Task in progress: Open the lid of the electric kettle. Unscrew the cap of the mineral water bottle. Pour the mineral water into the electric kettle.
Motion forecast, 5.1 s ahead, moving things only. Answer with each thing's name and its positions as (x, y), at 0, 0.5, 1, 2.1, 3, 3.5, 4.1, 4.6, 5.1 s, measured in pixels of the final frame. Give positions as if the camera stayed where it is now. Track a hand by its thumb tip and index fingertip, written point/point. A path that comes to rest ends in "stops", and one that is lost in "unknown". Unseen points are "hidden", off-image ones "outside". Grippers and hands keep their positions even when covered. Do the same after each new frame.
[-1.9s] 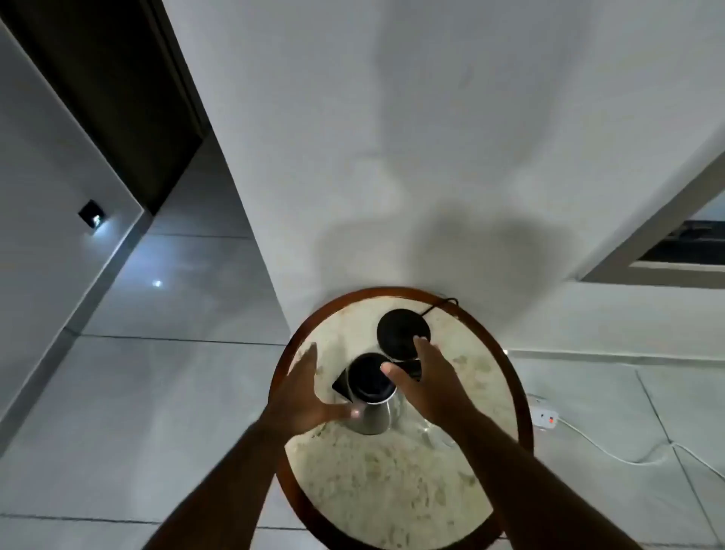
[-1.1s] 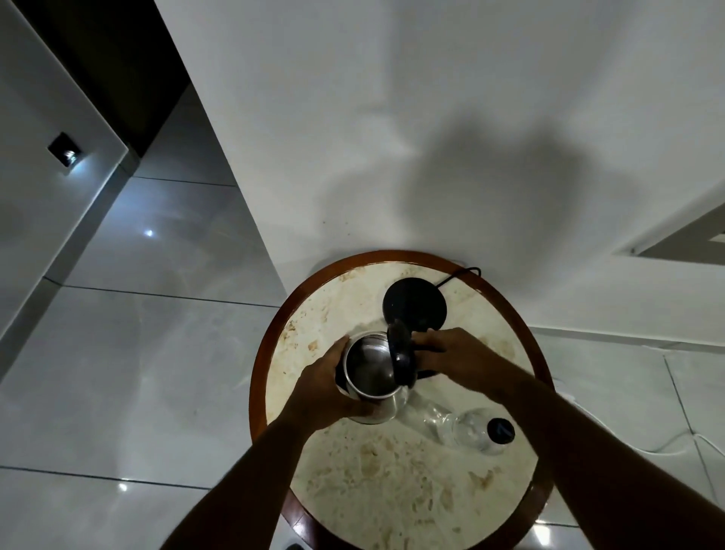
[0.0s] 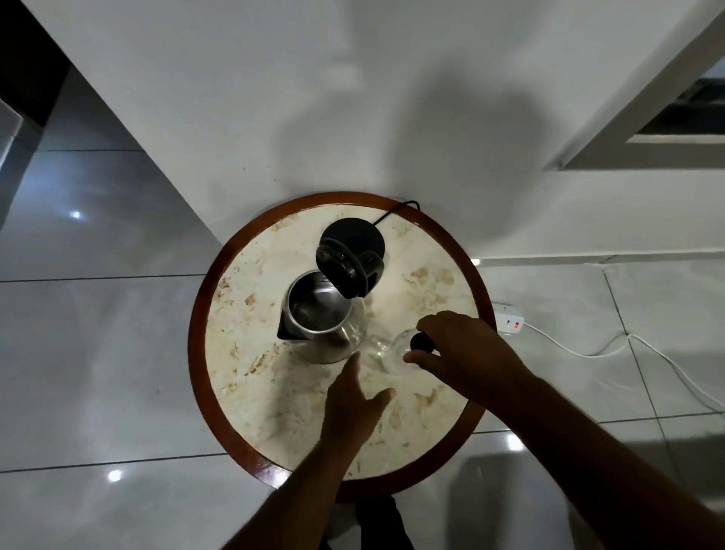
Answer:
clear plastic water bottle: (398, 352) (401, 353) (402, 356) (402, 353) (383, 396) (400, 384) (399, 385) (373, 377) (378, 351)
dark blue bottle cap: (421, 342) (423, 343) (424, 343) (447, 351) (434, 356) (434, 356) (434, 356) (434, 356) (432, 348)
left hand: (394, 388)/(355, 350) (412, 369)/(411, 334) (422, 374)/(418, 331) (414, 383)/(403, 325) (318, 333)/(286, 281) (318, 334)/(286, 284) (317, 334)/(288, 284) (345, 374)/(300, 365) (402, 371)/(386, 335)
right hand: (402, 353)/(419, 337) (439, 370)/(422, 357) (414, 376)/(404, 321) (415, 392)/(435, 331) (351, 391)/(365, 380) (357, 378)/(379, 379) (363, 384)/(378, 381) (372, 403)/(365, 361) (402, 372)/(410, 315)

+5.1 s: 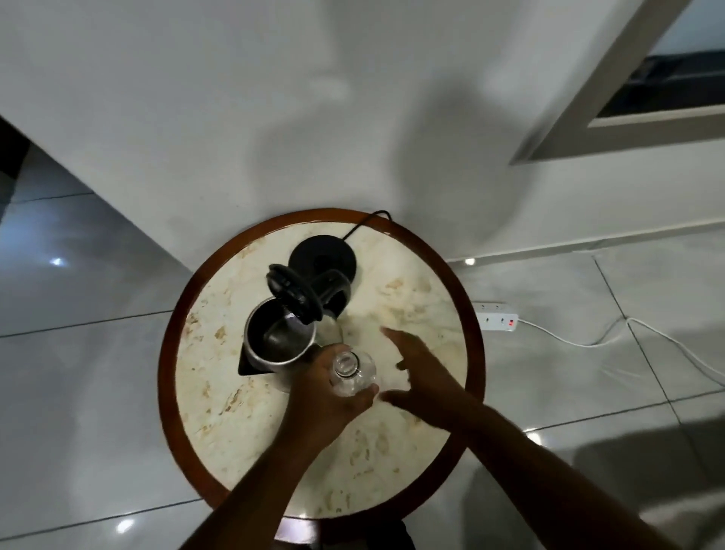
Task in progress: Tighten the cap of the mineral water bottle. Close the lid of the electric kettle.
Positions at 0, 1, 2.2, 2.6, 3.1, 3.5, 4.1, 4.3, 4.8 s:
steel electric kettle with black lid: (288, 337) (288, 337) (288, 337) (289, 340) (293, 343) (298, 340) (310, 322) (315, 271) (325, 242)
clear plastic water bottle: (351, 374) (378, 360) (384, 362) stops
dark blue bottle cap: (403, 366) (390, 349) (405, 352) stops
left hand: (375, 394)/(356, 357) (407, 380)/(391, 329) (376, 402)/(344, 353) (288, 380)/(243, 326) (291, 379)/(250, 320) (307, 357)/(263, 303) (330, 338)/(270, 278) (333, 275)/(298, 221) (332, 247)/(309, 195)
right hand: (378, 395)/(382, 332) (398, 354)/(384, 345) (373, 306)/(386, 299) (299, 289)/(302, 269) (276, 336)/(293, 292) (302, 349)/(299, 282) (339, 289)/(324, 271) (344, 245)/(340, 228) (356, 227)/(358, 208)

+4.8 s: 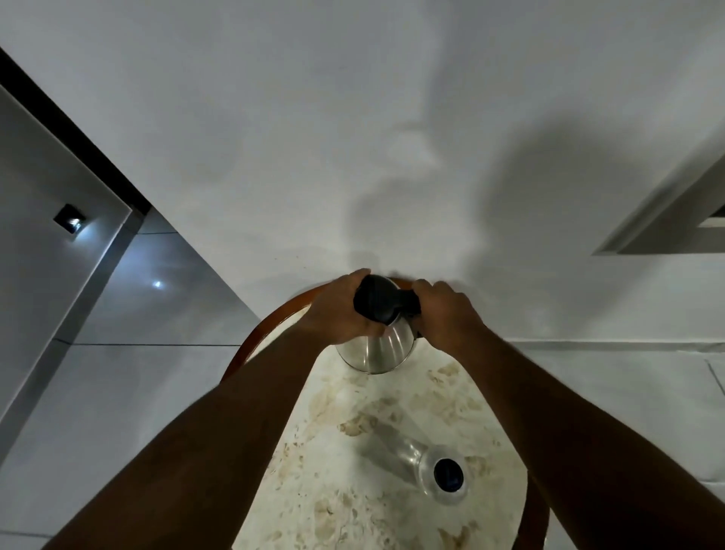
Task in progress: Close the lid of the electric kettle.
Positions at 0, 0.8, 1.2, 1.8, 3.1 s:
left hand: (383, 332)/(369, 275) (369, 318)/(341, 272) (363, 344)/(335, 290) (357, 348)/(327, 297) (352, 349)/(326, 293)
right hand: (412, 314)/(416, 293) (410, 326)/(427, 278) (395, 335)/(418, 287) (386, 352)/(420, 289) (388, 353)/(420, 292)

